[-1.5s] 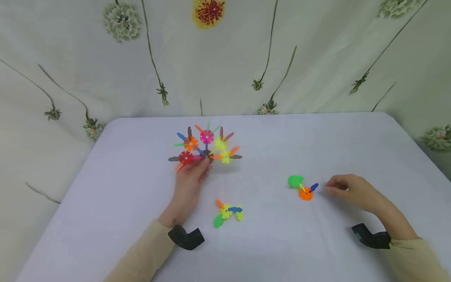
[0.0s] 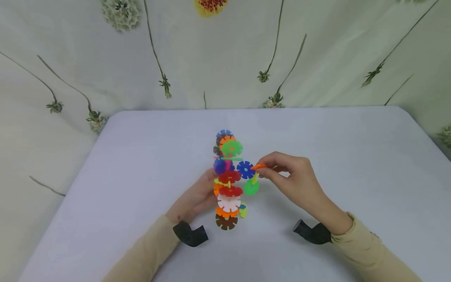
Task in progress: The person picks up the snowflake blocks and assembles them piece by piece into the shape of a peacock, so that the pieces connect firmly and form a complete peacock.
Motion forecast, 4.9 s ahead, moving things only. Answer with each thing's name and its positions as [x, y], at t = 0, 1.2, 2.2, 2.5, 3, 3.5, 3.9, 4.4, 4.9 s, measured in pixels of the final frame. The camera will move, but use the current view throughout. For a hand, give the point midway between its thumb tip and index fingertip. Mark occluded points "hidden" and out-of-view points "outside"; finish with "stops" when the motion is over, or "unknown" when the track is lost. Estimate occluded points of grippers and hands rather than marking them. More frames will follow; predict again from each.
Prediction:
large multicolored fan of snowflake blocks: [228, 179] [231, 187] [235, 178] [232, 179] [232, 178] [228, 172] [237, 177] [248, 173] [256, 170]
small snowflake block cluster with blue tip and orange middle: [252, 175] [255, 182] [256, 178] [252, 178] [250, 178] [248, 172] [253, 176] [263, 172] hidden
left hand: [220, 172] [227, 180] [220, 167] [225, 169] [229, 170] [224, 161] [232, 163] [227, 163] [226, 171]
right hand: [248, 171] [250, 179] [248, 176] [246, 176] [244, 176] [240, 171] [239, 174] [243, 170] [251, 166]

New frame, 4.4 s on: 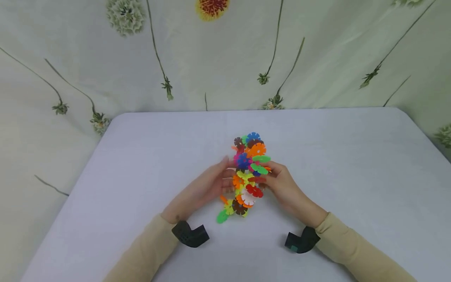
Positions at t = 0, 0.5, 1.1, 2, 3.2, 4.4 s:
large multicolored fan of snowflake blocks: [248, 172] [256, 170] [266, 169] [257, 178] [253, 184] [241, 160]
small snowflake block cluster with blue tip and orange middle: [263, 172] hidden hidden [271, 175] [266, 180] [250, 149]
small snowflake block cluster with yellow tip and blue middle: [230, 210] [230, 210] [232, 209] [232, 177] [233, 184] [232, 174]
left hand: [228, 163] [227, 171] [231, 205] [221, 173] [221, 180] [218, 177]
right hand: [244, 170] [252, 166] [262, 167] [254, 176] [255, 180] [240, 149]

